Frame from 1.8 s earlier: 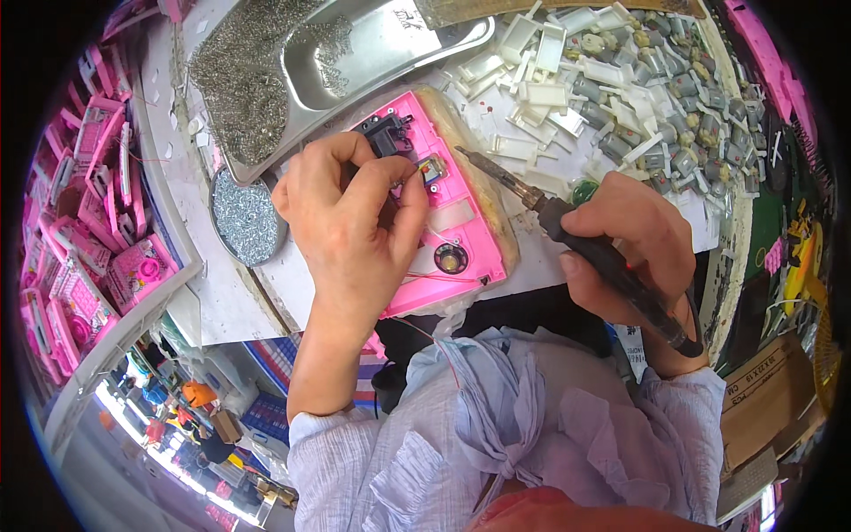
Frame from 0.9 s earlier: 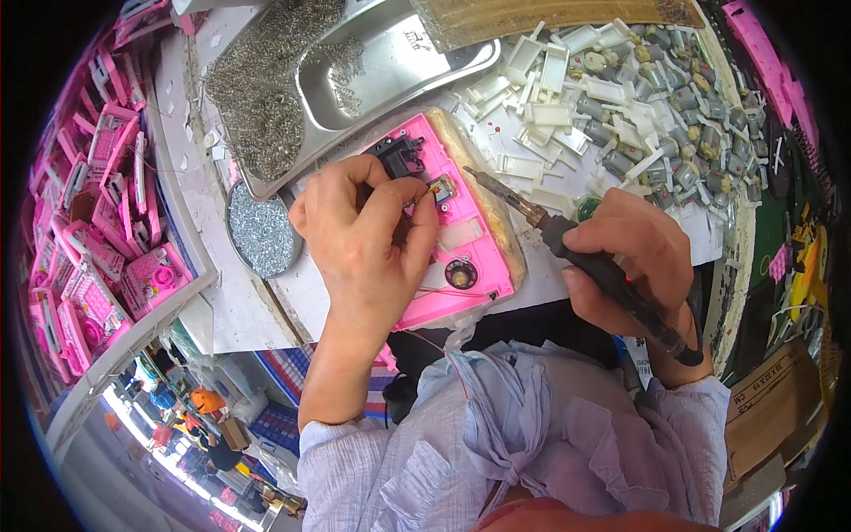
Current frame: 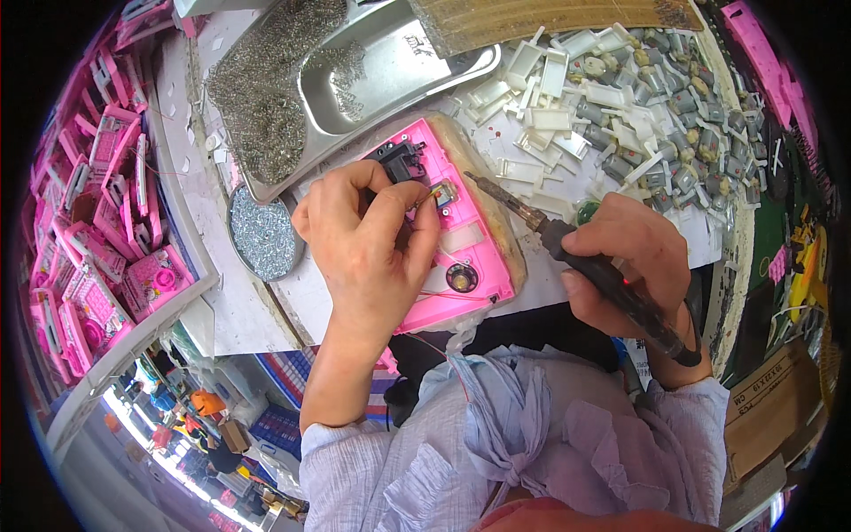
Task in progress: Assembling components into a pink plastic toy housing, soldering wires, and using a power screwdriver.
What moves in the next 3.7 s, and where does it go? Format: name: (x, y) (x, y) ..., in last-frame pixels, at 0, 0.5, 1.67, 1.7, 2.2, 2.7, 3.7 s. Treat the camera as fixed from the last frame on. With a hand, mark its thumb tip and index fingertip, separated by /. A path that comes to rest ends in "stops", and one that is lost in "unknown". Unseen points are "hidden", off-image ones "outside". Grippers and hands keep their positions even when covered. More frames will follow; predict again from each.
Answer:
black soldering iron: (585, 261) (586, 261) (610, 212) (602, 204) (372, 163) (373, 167) (514, 274)
thin red wire: hidden hidden (359, 196) (363, 194) (364, 199) (365, 200) (390, 197)
left hand: (424, 207)/(416, 195) (422, 208)/(416, 191) (349, 195)/(347, 185) (353, 196)/(351, 185) (372, 203)/(375, 193) (374, 208)/(378, 198) (389, 208)/(376, 214)
right hand: (569, 263)/(574, 239) (571, 266)/(574, 241) (582, 247)/(607, 179) (562, 242)/(584, 170) (371, 193)/(315, 143) (373, 198)/(313, 149) (499, 270)/(483, 255)

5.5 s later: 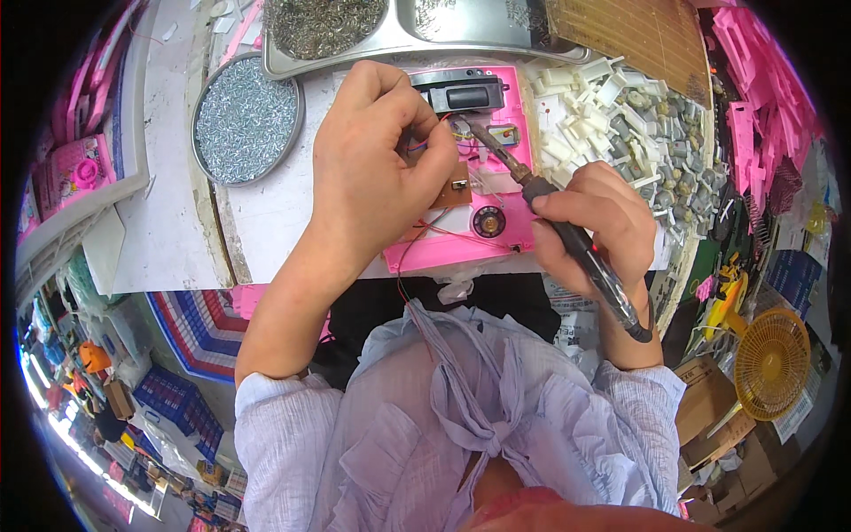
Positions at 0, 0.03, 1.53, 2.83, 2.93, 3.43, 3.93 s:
black soldering iron: (560, 221) (561, 221) (567, 210) (600, 225) (602, 226) (644, 212) (530, 153)
thin red wire: (443, 120) (443, 120) (430, 127) (429, 117) (428, 117) (386, 119) (386, 119)
left hand: (437, 128)/(423, 131) (436, 128)/(423, 131) (436, 127)/(420, 123) (415, 132)/(408, 127) (412, 132)/(407, 128) (481, 195)/(494, 181) (479, 185)/(469, 177)
right hand: (535, 214)/(541, 197) (536, 214)/(543, 196) (541, 210)/(546, 190) (575, 224)/(598, 201) (576, 222)/(599, 198) (605, 216)/(638, 183) (504, 181)/(518, 125)

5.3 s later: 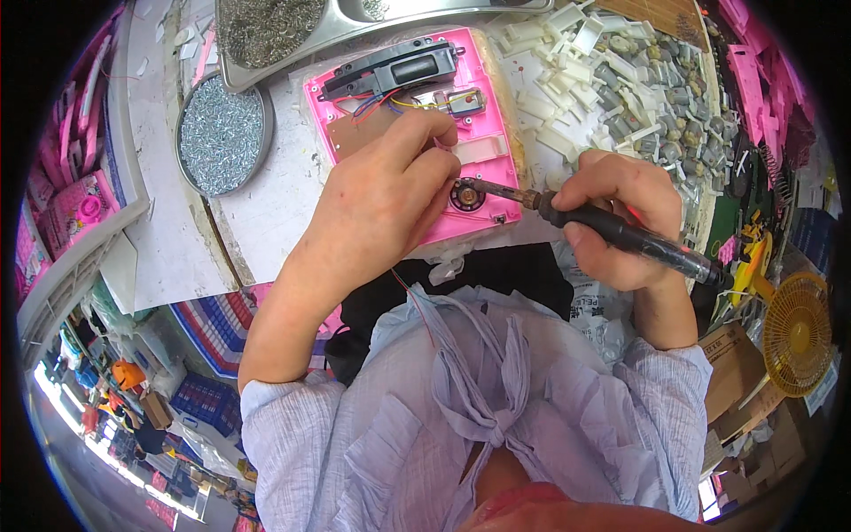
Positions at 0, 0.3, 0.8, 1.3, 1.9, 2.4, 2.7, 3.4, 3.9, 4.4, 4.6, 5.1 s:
black soldering iron: (596, 221) (596, 218) (614, 217) (601, 211) (645, 211) (624, 217) (605, 226) (603, 240) (646, 238) (652, 227) (654, 228) (671, 226)
left hand: (440, 188)/(451, 168) (439, 191)/(449, 171) (439, 189)/(450, 168) (444, 185)/(450, 169) (442, 189)/(449, 170) (440, 183)/(450, 172) (440, 190)/(452, 173) (451, 185)/(449, 173) (441, 189)/(451, 174) (424, 149)/(417, 127) (423, 114)/(423, 96) (426, 152)/(433, 126)
right hand: (577, 228)/(568, 200) (569, 221)/(560, 194) (582, 219)/(577, 189) (562, 210)/(555, 185) (624, 210)/(617, 173) (581, 220)/(581, 185) (572, 228)/(570, 195) (565, 235)/(564, 205) (605, 234)/(617, 200) (609, 227)/(619, 194) (610, 228)/(620, 195) (622, 221)/(636, 189)

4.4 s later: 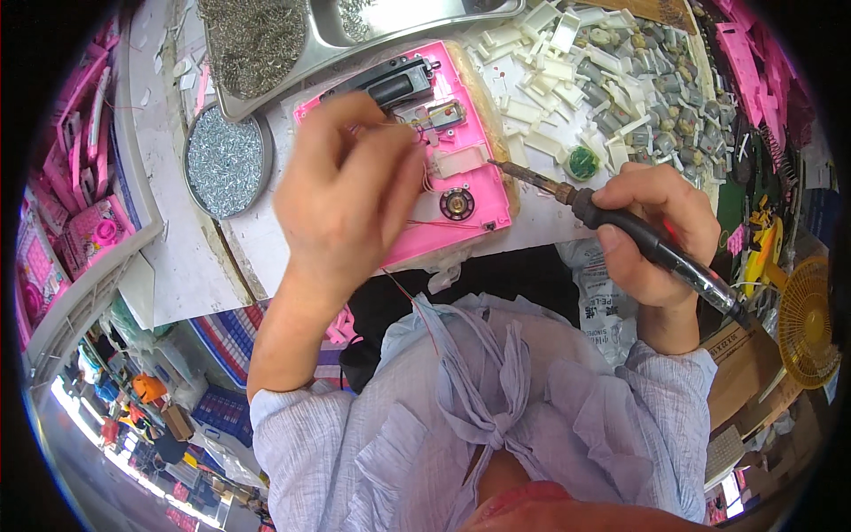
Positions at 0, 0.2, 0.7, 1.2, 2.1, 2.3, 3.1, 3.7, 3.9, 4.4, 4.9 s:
black soldering iron: (626, 225) (624, 226) (640, 223) (721, 230) (783, 178) stops
small white plastic bracket: hidden hidden hidden hidden hidden (523, 116) (461, 110) (461, 113) (459, 112) hidden hidden
left hand: (411, 165)/(400, 144) (407, 131)/(403, 114) (413, 167)/(415, 143) (434, 221)/(445, 199) (418, 215)/(417, 192) (412, 166)/(410, 141) (434, 148)/(432, 124) (436, 146)/(432, 120) (427, 133)/(430, 114) (421, 122)/(416, 107) (437, 89)/(451, 72)
right hand: (597, 227)/(603, 193) (598, 228)/(604, 194) (610, 220)/(621, 186) (718, 230)/(724, 197) (769, 215)/(758, 189) (553, 135)/(557, 120) (472, 92)/(491, 85) (476, 111)/(494, 109) (470, 115)/(485, 114) (608, 33)/(618, 21) unknown

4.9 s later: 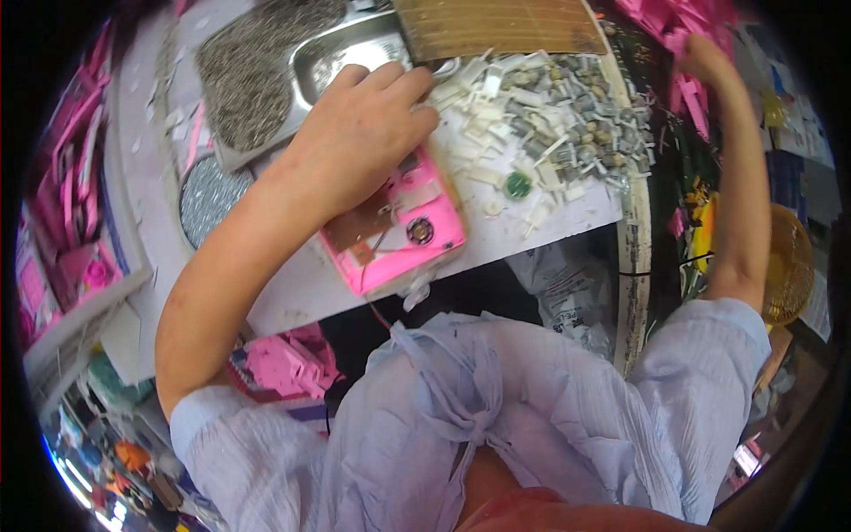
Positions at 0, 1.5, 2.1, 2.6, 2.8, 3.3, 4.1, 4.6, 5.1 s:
pink plastic back cover: (691, 80) (380, 193) (380, 197) (380, 195) (384, 192) (372, 201) stops
left hand: (400, 140)/(409, 126) (361, 238)/(309, 186) (364, 241)/(304, 192) (366, 261)/(314, 196) (233, 212)/(215, 196) (229, 217)/(225, 226) (323, 184)/(301, 196) (228, 221)/(222, 223) (269, 198)/(260, 195)
right hand: (686, 58)/(690, 54) (450, 211)/(435, 161) (449, 215)/(419, 170) (450, 226)/(418, 171) (459, 224)/(423, 177) (233, 179)/(238, 170) (392, 102)/(403, 97) (241, 175)/(248, 163) (218, 154)/(222, 147)

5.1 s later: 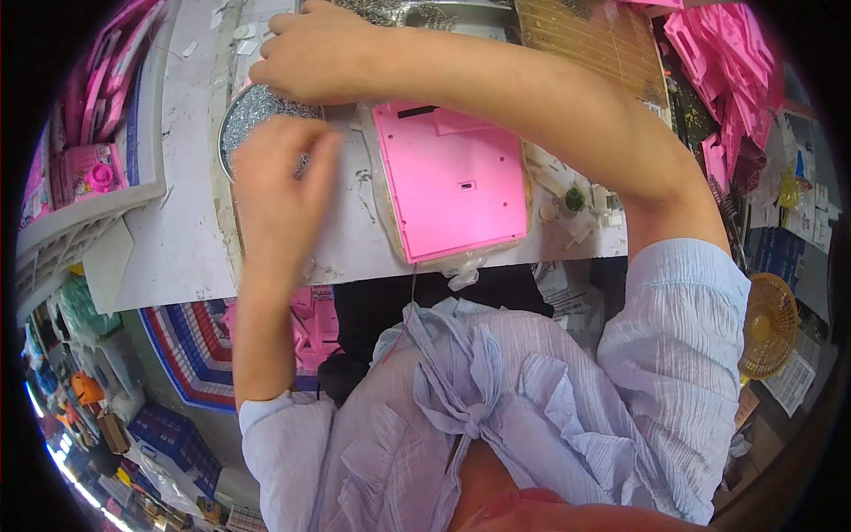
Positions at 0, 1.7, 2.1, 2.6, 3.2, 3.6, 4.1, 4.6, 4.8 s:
grey power screwdriver: hidden hidden hidden hidden (674, 219) (627, 148) (698, 223) (708, 237) (695, 255)
small silver screw: hidden hidden hidden hidden (435, 225) (406, 206) (508, 216) (561, 220) (558, 228)
left hand: (334, 140)/(324, 134) (441, 217)/(438, 219) (418, 217)/(407, 219) (444, 218)/(446, 207) (448, 226)/(439, 216) (270, 140)/(261, 132) (252, 130)/(244, 134) (449, 181)/(443, 177) (448, 188)/(441, 178)
right hand: (278, 81)/(283, 76) (513, 186)/(514, 166) (508, 168)/(504, 153) unknown

